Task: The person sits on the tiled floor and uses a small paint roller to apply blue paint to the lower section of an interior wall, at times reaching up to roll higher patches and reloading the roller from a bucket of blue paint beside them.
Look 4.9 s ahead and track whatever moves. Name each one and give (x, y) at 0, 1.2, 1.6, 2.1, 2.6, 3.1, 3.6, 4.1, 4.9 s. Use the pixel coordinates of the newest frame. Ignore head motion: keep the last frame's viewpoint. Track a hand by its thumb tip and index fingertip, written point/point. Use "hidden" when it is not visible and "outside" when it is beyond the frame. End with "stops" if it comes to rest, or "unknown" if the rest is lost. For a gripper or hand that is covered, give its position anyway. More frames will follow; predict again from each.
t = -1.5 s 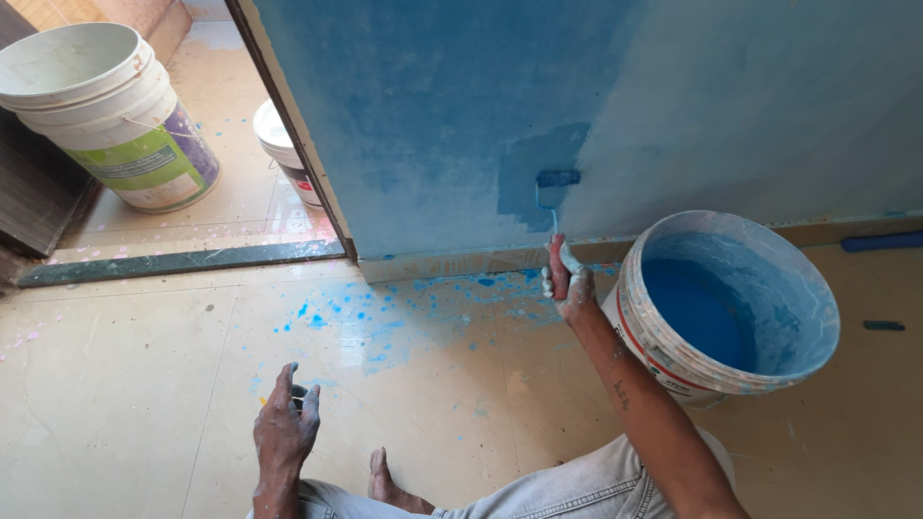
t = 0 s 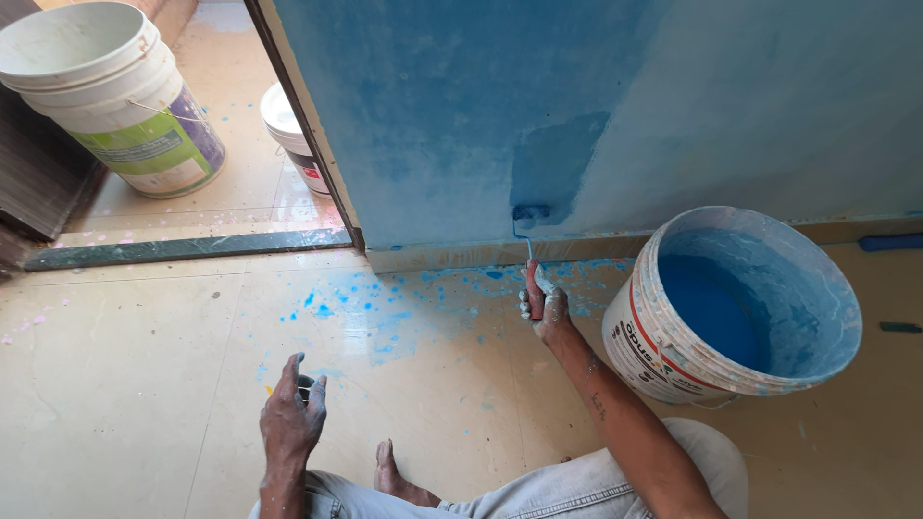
small paint roller with red handle: (531, 257) (531, 269) (532, 267) (534, 255) (532, 264) (521, 264) (518, 264) (516, 246) (517, 230)
right hand: (537, 262)/(517, 264) (537, 271)/(520, 273) (537, 268)/(524, 277) (540, 262)/(527, 271) (535, 267)/(526, 278) (523, 267)/(515, 275) (521, 269)/(508, 276) (523, 256)/(512, 263) (524, 245)/(511, 246)

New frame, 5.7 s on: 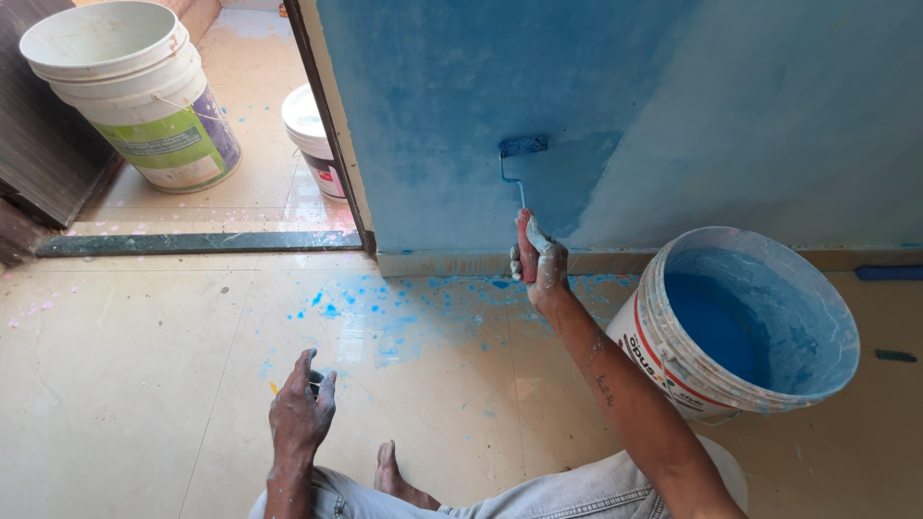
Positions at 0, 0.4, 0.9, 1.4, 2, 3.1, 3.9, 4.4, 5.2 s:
small paint roller with red handle: (522, 208) (527, 205) (527, 209) (535, 202) (518, 235) (509, 246) (506, 260) (505, 268) (507, 280)
right hand: (532, 226)/(518, 230) (535, 224)/(518, 225) (541, 221)/(517, 220) (545, 222)/(521, 219) (525, 250)/(515, 260) (517, 258)/(501, 257) (514, 271)/(495, 272) (512, 278)/(497, 276) (513, 287)/(499, 287)

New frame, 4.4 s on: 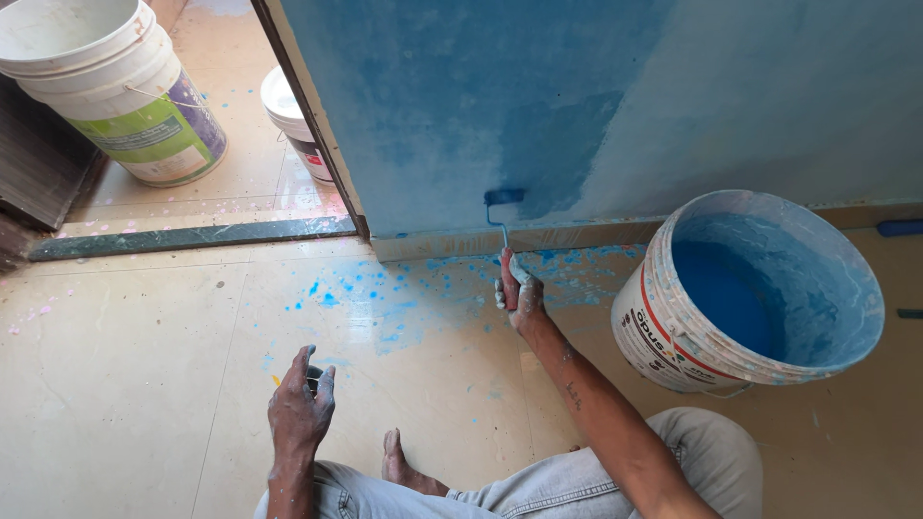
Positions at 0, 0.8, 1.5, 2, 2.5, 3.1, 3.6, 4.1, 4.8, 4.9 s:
small paint roller with red handle: (506, 245) (509, 257) (511, 256) (513, 249) (515, 247) (513, 241) (513, 224) (513, 220) (514, 189) (515, 182)
right hand: (513, 255)/(499, 254) (515, 264)/(501, 264) (516, 262)/(503, 268) (520, 257)/(508, 259) (519, 253)/(510, 264) (518, 246)/(507, 251) (519, 238)/(510, 248) (519, 229)/(506, 234) (521, 203)/(507, 211) (522, 202)/(508, 210)

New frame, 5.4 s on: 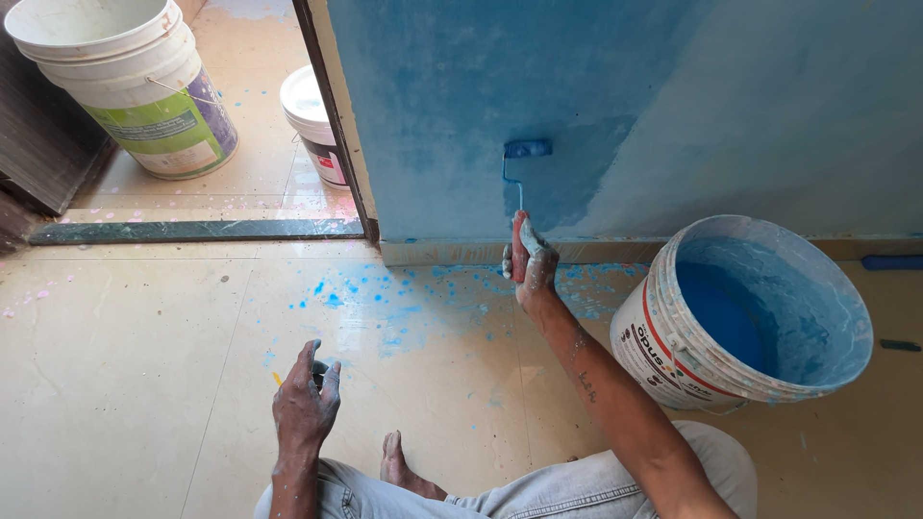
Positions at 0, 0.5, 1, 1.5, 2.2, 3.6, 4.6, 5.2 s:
small paint roller with red handle: (521, 208) (498, 297) (499, 267) (498, 274) (502, 274) (498, 246) (498, 237) (497, 246)
right hand: (527, 226)/(514, 230) (504, 303)/(494, 317) (506, 275)/(494, 283) (504, 283)/(492, 288) (506, 281)/(496, 280) (504, 256)/(495, 266) (504, 248)/(495, 261) (504, 258)/(497, 273)

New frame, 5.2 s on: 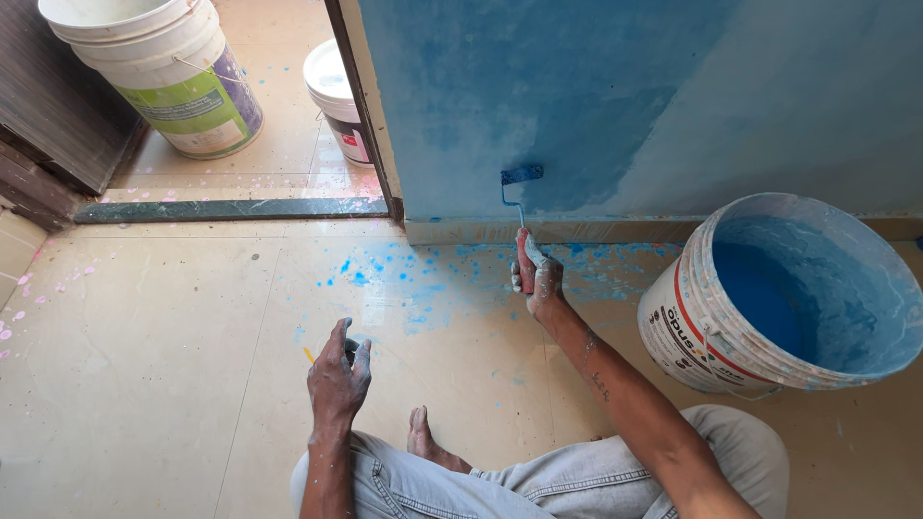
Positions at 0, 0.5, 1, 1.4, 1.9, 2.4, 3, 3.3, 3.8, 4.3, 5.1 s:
small paint roller with red handle: (522, 225) (523, 191) (520, 189) (520, 185) (522, 186) (518, 188) (514, 195) (510, 219) (512, 229) (510, 247) (513, 254)
right hand: (529, 237)/(521, 252) (532, 211)/(521, 221) (530, 209)/(517, 212) (529, 204)/(518, 211) (531, 202)/(517, 206) (525, 198)/(511, 200) (522, 213)/(507, 216) (517, 235)/(503, 234) (519, 243)/(506, 246) (516, 254)/(504, 256) (517, 260)/(506, 266)

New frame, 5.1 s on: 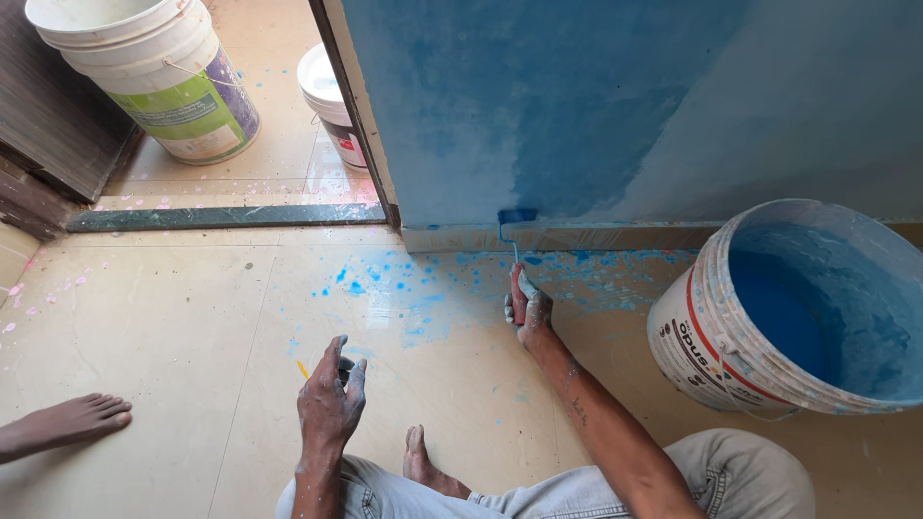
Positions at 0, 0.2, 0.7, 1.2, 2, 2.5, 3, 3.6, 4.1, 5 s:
small paint roller with red handle: (516, 261) (517, 262) (515, 234) (515, 238) (507, 267) (507, 225) (508, 234) (506, 213) (503, 190) (502, 160)
right hand: (521, 267)/(509, 273) (521, 270)/(510, 272) (521, 248)/(508, 258) (521, 249)/(509, 252) (511, 271)/(501, 280) (514, 245)/(501, 247) (515, 247)/(504, 244) (513, 227)/(499, 237) (510, 204)/(495, 207) (512, 182)/(498, 196)

